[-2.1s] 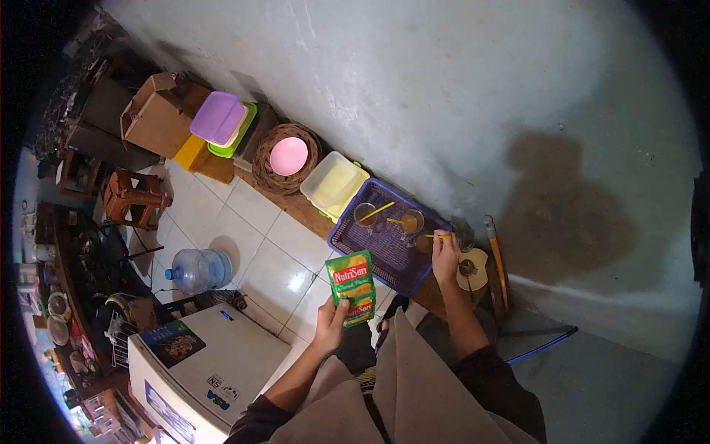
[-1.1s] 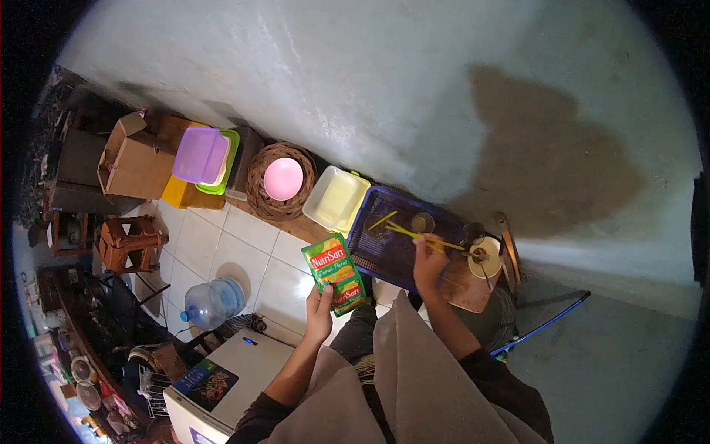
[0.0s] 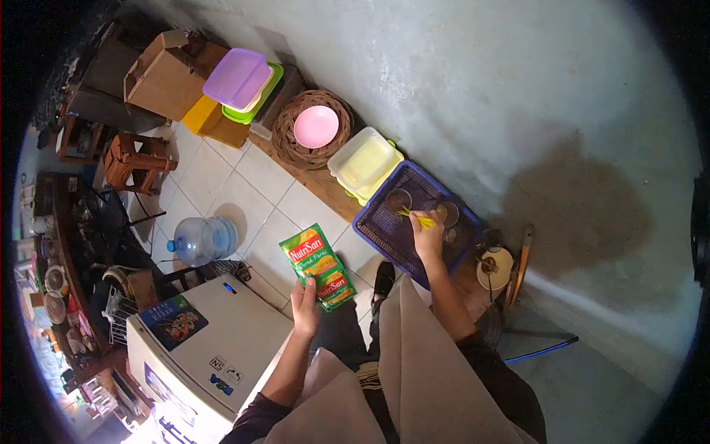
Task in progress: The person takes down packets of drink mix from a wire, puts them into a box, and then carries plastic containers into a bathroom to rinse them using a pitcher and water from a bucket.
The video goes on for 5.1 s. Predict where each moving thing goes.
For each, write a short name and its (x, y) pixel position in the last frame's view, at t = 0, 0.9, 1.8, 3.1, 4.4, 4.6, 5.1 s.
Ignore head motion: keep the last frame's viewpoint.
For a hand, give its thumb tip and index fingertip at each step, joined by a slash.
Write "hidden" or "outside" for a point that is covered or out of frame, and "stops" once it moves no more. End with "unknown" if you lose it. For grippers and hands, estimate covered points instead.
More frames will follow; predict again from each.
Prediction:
green NutriSari drink mix packets: (317, 266) (261, 288) (261, 281) (162, 238) hidden hidden hidden
bunch of plastic drinking straws: (419, 219) (392, 220) (406, 227) (117, 175) (77, 117) (76, 132) (81, 162)
left hand: (309, 278)/(318, 270) (240, 294)/(248, 288) (241, 285)/(250, 279) (108, 247)/(116, 238) (74, 113)/(81, 105) (75, 132)/(79, 125) (75, 167)/(78, 167)
right hand: (414, 214)/(415, 212) (368, 225)/(369, 225) (379, 229)/(379, 223) (116, 169)/(107, 157) (74, 115)/(74, 112) (72, 130)/(72, 129) (82, 166)/(82, 167)

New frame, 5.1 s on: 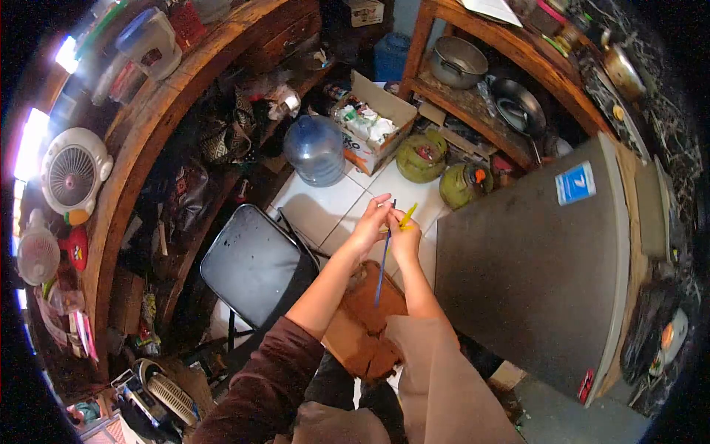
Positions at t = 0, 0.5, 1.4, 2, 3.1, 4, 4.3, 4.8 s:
bunch of plastic drinking straws: (402, 223) (371, 201) hidden hidden hidden hidden hidden hidden
left hand: (388, 204)/(390, 196) (336, 171)/(334, 163) (407, 208)/(410, 179) unknown
right hand: (391, 218)/(388, 211) (382, 181)/(384, 179) (495, 313)/(485, 304) outside outside outside outside outside

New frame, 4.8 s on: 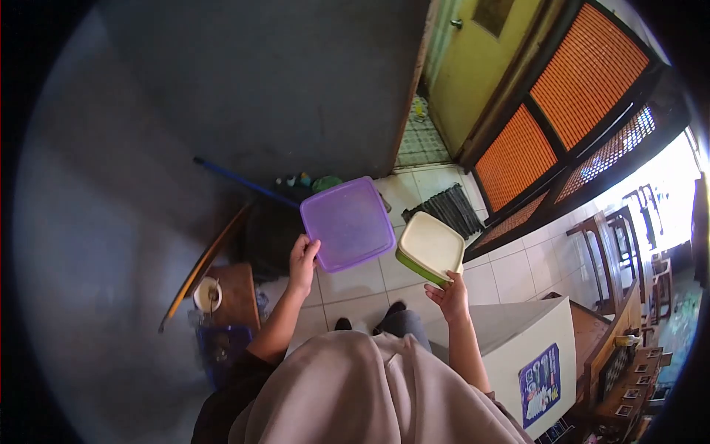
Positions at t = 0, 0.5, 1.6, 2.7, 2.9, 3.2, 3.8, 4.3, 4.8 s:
translucent purple container: (347, 225) (451, 128) (424, 44) (388, 77) (391, 80) (395, 82) (394, 83) (392, 82) (385, 79)
purple square lid: (347, 223) (453, 124) (424, 42) (388, 75) (392, 75) (397, 77) (399, 74) (402, 70) (403, 83)
green divided lunch box: (425, 256) (489, 151) (446, 64) (396, 114) hidden hidden hidden hidden (394, 94)
white lunch box lid: (432, 245) (500, 129) (448, 45) (397, 104) (402, 87) stops
left hand: (317, 240)/(316, 247) (416, 152)/(405, 151) (412, 60)/(401, 70) (377, 81)/(380, 84) (383, 83)/(382, 85) (385, 83)/(391, 88) (385, 87)/(390, 92) (380, 84)/(386, 87) (374, 78)/(381, 81)
right hand: (451, 270)/(439, 272) (500, 149)/(492, 152) (456, 58)/(454, 62) (406, 108)/(406, 109) (401, 85)/(399, 88) (396, 81)/(393, 83) (395, 78)/(393, 80) (401, 75)/(400, 79) (396, 103)/(399, 101)

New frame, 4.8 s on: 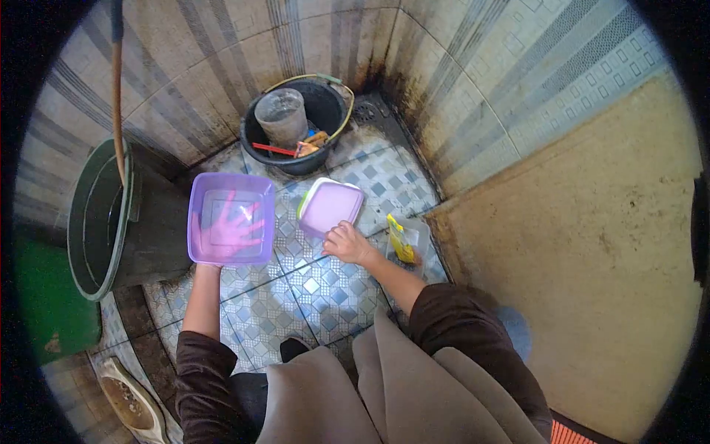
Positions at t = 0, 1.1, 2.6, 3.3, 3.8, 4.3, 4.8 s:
translucent purple container: (232, 219) (271, 213) (298, 181) (278, 202) (258, 212) (265, 192) (285, 200)
small soapy sponge: hidden hidden (293, 213) (277, 231) (308, 148) (263, 217) hidden
left hand: (192, 209)/(234, 190) (234, 198)/(274, 191) (282, 197)/(256, 164) (247, 185)/(247, 177) (225, 178)/(247, 183) (236, 183)/(253, 185) (252, 200)/(261, 206)
right hand: (323, 252)/(331, 242) (403, 248)/(407, 233) (271, 201)/(266, 209) (261, 239)/(250, 220) (293, 146)/(302, 142) (254, 206)/(267, 208) (332, 180)/(322, 182)

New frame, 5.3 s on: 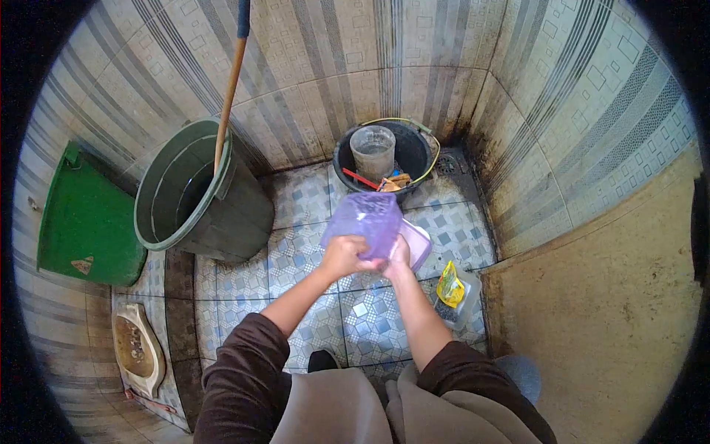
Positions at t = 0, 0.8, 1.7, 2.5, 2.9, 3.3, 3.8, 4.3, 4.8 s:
translucent purple container: (364, 225) (337, 246) (342, 252) stops
purple square lid: (414, 243) (388, 230) (375, 210) (350, 196) (382, 207) (373, 205) (367, 233) (331, 243) (338, 251)
green divided lunch box: hidden hidden hidden (384, 243) hidden hidden hidden (391, 243) (400, 226)
small soapy sponge: hidden (386, 259) (368, 236) (397, 210) (386, 205) (354, 222) (379, 230) (402, 225) (424, 220)
left hand: (379, 264)/(362, 255) (366, 252)/(360, 238) (341, 207)/(354, 205) (319, 199)/(323, 191) (362, 226)/(368, 204) (331, 203)/(359, 205) (344, 237)/(345, 230) (320, 263)/(307, 254) (347, 240)/(330, 219)
right hand: (397, 230)/(382, 230) (390, 256)/(392, 252) (365, 230)/(372, 226) (374, 206)/(376, 195) (385, 201)/(407, 195) (341, 221)/(351, 220) (376, 227)/(385, 228) (412, 245)/(430, 239) (421, 223)/(420, 214)

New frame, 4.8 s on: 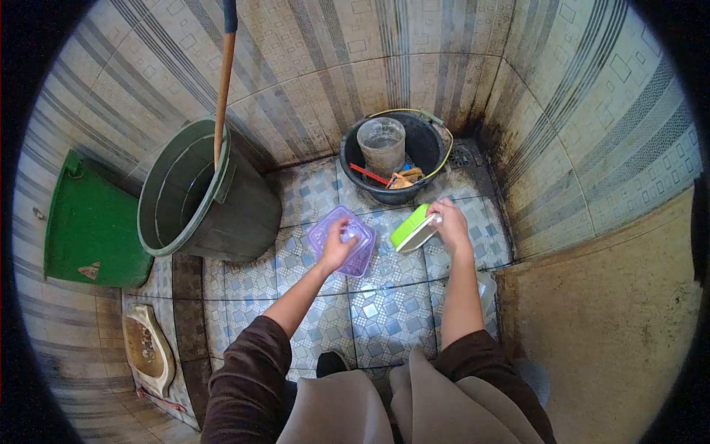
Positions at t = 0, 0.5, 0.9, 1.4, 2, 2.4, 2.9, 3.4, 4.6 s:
green divided lunch box: (410, 226) (370, 222) (356, 206) (352, 214) (341, 213) (340, 210) (347, 209) (347, 211) (394, 232)
white lunch box lid: (419, 233) (360, 230) (363, 207) (402, 219) (431, 259) (420, 266) stops
small soapy sponge: (436, 220) (397, 203) hidden hidden hidden hidden hidden hidden (374, 241)
left hand: (355, 240)/(338, 218) (358, 232)/(372, 214) (358, 230)/(346, 197) (314, 211)/(344, 212) (313, 219)/(323, 214) (312, 215)/(323, 210) (318, 214)/(331, 210) (317, 216)/(331, 211) (370, 223)/(362, 200)
right hand: (433, 223)/(432, 212) (385, 205)/(382, 186) (382, 196)/(381, 201) (406, 197)/(407, 201) (400, 255)/(410, 252) (466, 291)/(471, 291) (473, 288)/(482, 288) (455, 294)/(469, 287) (369, 236)/(371, 230)

